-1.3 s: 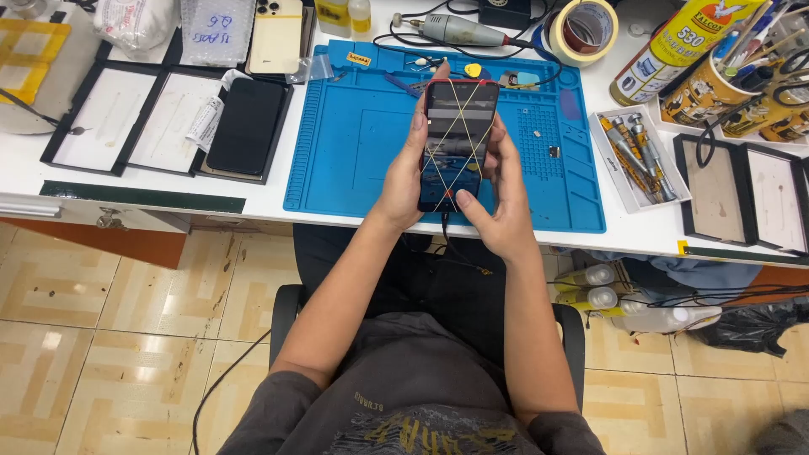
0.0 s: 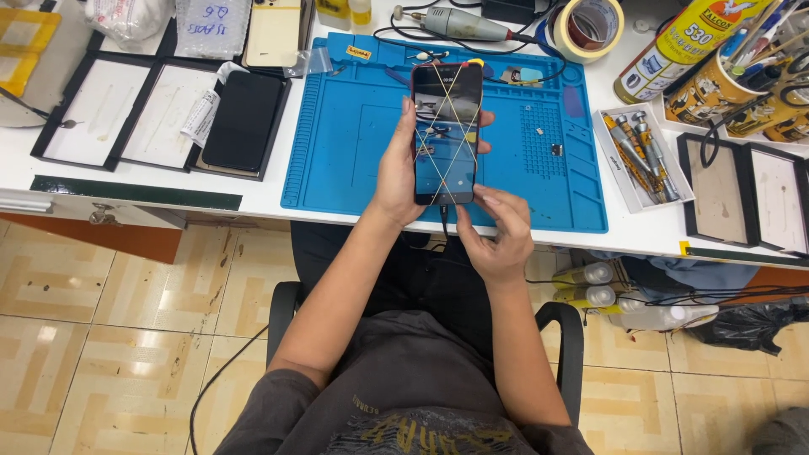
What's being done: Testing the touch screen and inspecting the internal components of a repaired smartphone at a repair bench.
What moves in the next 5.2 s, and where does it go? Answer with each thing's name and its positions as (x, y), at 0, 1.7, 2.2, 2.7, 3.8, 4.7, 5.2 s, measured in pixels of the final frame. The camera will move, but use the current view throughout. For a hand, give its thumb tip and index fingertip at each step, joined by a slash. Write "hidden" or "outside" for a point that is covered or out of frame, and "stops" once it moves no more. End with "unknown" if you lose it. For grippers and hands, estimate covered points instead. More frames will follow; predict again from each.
red smartphone wrapped in rubber bands, with black cable attached: (446, 134) hidden hidden hidden (445, 150) stops
right hand: (460, 205)/(490, 196) (469, 209)/(464, 220) (464, 209)/(465, 219) (469, 210)/(464, 216) (444, 192)/(493, 104) (452, 186)/(494, 107) (451, 184)/(493, 107)

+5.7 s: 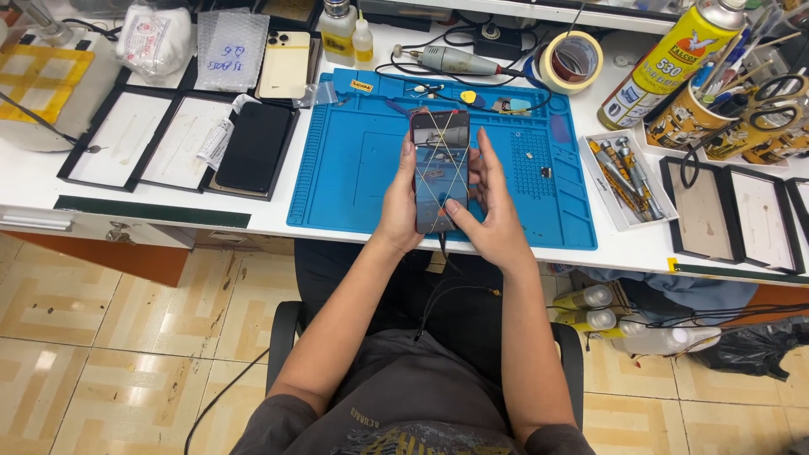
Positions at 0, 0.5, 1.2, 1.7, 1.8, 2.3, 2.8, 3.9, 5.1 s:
right hand: (444, 202)/(480, 133) (444, 201)/(479, 132) (436, 203)/(482, 131) (439, 201)/(478, 132) (439, 201)/(478, 132) (439, 203)/(479, 132) (442, 200)/(475, 132) (478, 177)/(489, 141) (479, 181)/(490, 142)

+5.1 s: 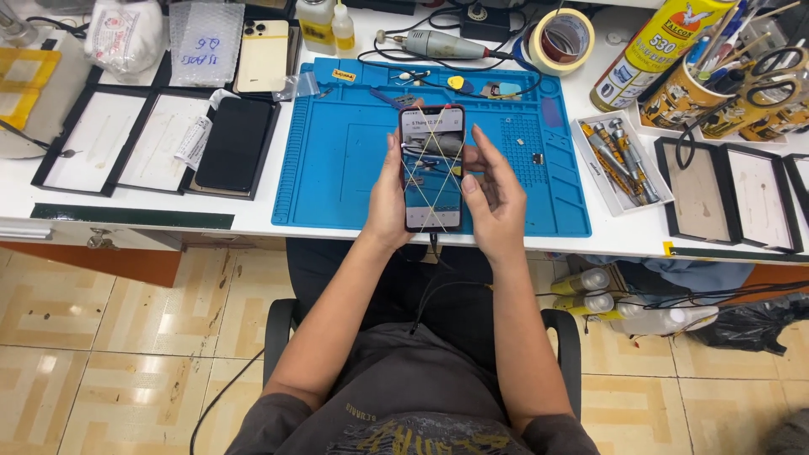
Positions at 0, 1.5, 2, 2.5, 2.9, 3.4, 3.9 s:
left hand: (397, 127)/(411, 106) (407, 130)/(414, 113) (406, 131)/(413, 117) (410, 132)/(416, 120) (409, 135)/(416, 122) (409, 143)/(430, 105) (408, 140)/(429, 106)
right hand: (466, 174)/(477, 132) (473, 180)/(470, 149) (468, 181)/(470, 148) (469, 181)/(470, 148) (470, 182)/(472, 148) (457, 182)/(482, 134) (459, 180)/(483, 131)

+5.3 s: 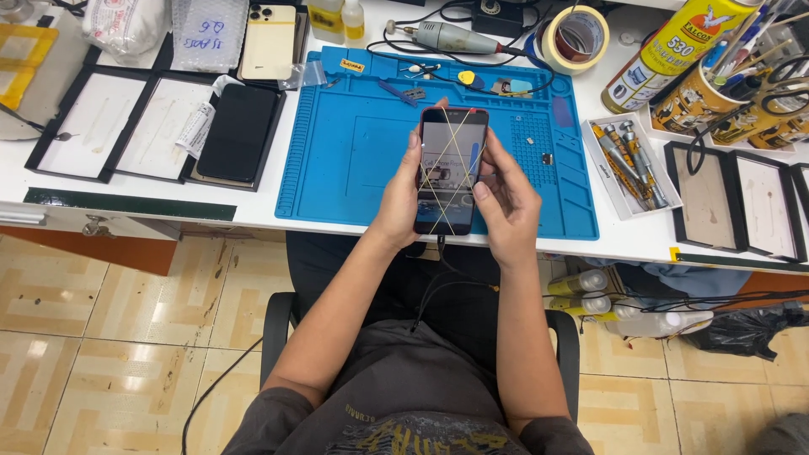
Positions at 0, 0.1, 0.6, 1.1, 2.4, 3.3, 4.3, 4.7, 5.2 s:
red smartphone wrapped in rubber bands, with black cable attached: (449, 171) (449, 171) (448, 171) (446, 169) (436, 163) (439, 153) (442, 158) stops
left hand: (422, 123)/(431, 102) (421, 126)/(431, 104) (416, 132)/(427, 113) (408, 140)/(426, 120) (393, 131)/(429, 124) (410, 121)/(420, 110) (406, 129)/(424, 121) (409, 127)/(429, 121) (407, 126)/(441, 122)
right hand: (470, 180)/(486, 134) (470, 181)/(486, 134) (471, 183)/(485, 133) (460, 192)/(488, 136) (443, 211)/(482, 128) (451, 196)/(489, 122) stops

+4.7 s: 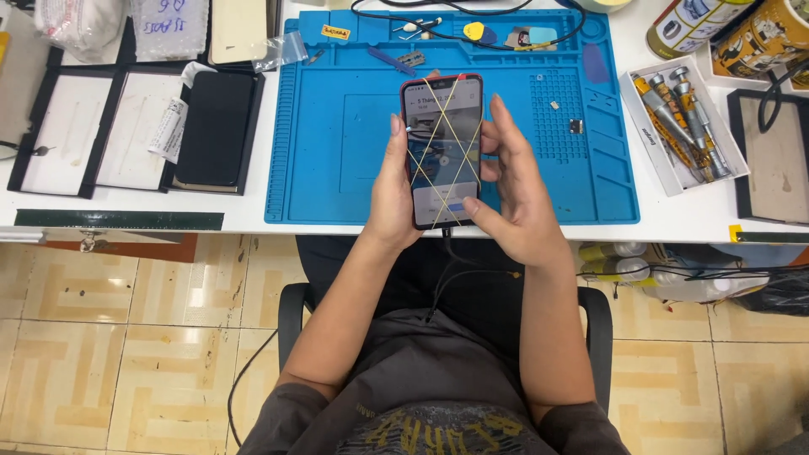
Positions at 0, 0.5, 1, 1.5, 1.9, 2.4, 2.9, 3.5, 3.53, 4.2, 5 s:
red smartphone wrapped in rubber bands, with black cable attached: (444, 152) (443, 155) (440, 154) (442, 155) (446, 157) (453, 163) (459, 168) (456, 166) stops
left hand: (396, 118)/(426, 100) (394, 117)/(439, 101) (391, 119)/(441, 105) (389, 118)/(446, 108) (398, 122)/(443, 102) (409, 122)/(436, 95) (423, 124)/(446, 95) (417, 121)/(442, 92) (417, 122)/(442, 93) (409, 118)/(438, 94) (409, 123)/(443, 99)
right hand: (457, 200)/(494, 103) (453, 203)/(493, 106) (439, 215)/(481, 110) (451, 202)/(490, 109) (469, 193)/(504, 107) (461, 190)/(509, 101) (483, 170)/(520, 104) (460, 181)/(511, 101) (460, 182)/(511, 100) (456, 193)/(503, 99) (463, 192)/(506, 102)

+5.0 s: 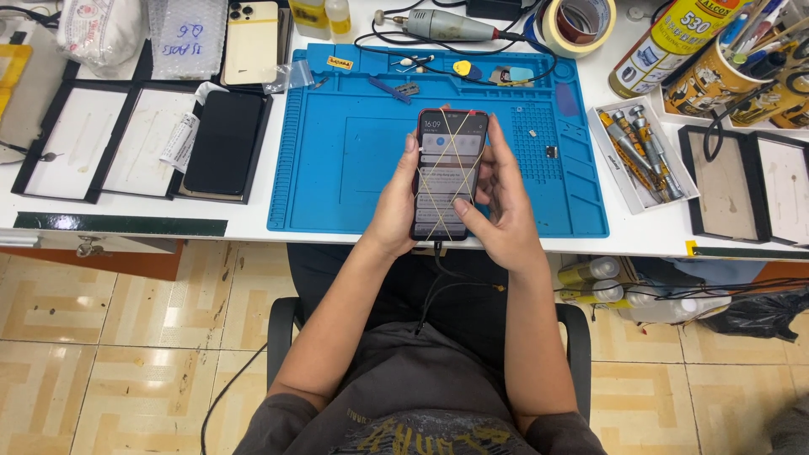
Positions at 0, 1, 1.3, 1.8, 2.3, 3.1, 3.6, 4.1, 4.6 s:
left hand: (411, 137)/(439, 120) (400, 132)/(449, 128) (399, 132)/(451, 128) (400, 131)/(452, 129) (409, 130)/(459, 133) (418, 133)/(455, 126) (415, 137)/(439, 118) (410, 135)/(468, 139) (424, 136)/(438, 114)
right hand: (457, 199)/(495, 122) (443, 207)/(483, 123) (444, 205)/(484, 123) (440, 213)/(483, 125) (456, 198)/(497, 121) (448, 210)/(470, 142) (465, 204)/(482, 133) (509, 226)/(484, 169) (439, 244)/(457, 188)

